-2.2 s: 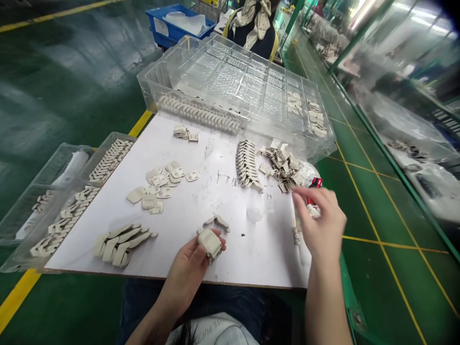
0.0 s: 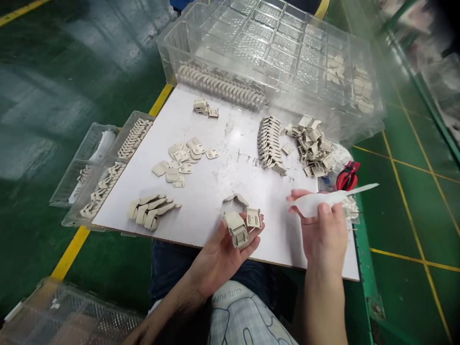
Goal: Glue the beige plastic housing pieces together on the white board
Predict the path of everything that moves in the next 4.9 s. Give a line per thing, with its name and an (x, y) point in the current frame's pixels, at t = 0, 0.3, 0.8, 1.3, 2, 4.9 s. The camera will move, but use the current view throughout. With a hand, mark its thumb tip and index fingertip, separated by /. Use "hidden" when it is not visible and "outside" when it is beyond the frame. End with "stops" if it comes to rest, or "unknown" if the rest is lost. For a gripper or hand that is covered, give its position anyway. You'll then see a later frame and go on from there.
white glue bottle: (318, 203) (332, 200) (308, 220) (304, 218) (303, 218) (276, 186)
right hand: (317, 204)/(310, 200) (357, 196)/(322, 210) (304, 203)/(304, 227) (301, 201)/(300, 227) (299, 201)/(299, 227) outside/(386, 221)

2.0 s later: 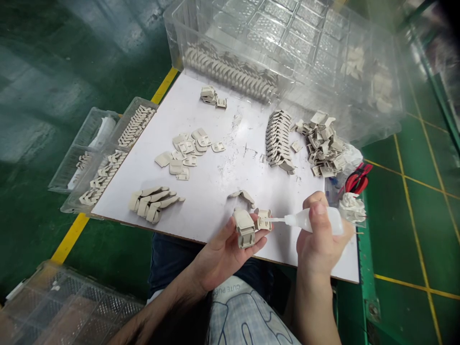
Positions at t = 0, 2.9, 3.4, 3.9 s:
white glue bottle: (316, 220) (284, 184) stops
right hand: (313, 202)/(310, 229) outside/(425, 233) outside/(379, 223) (268, 253)/(286, 210)

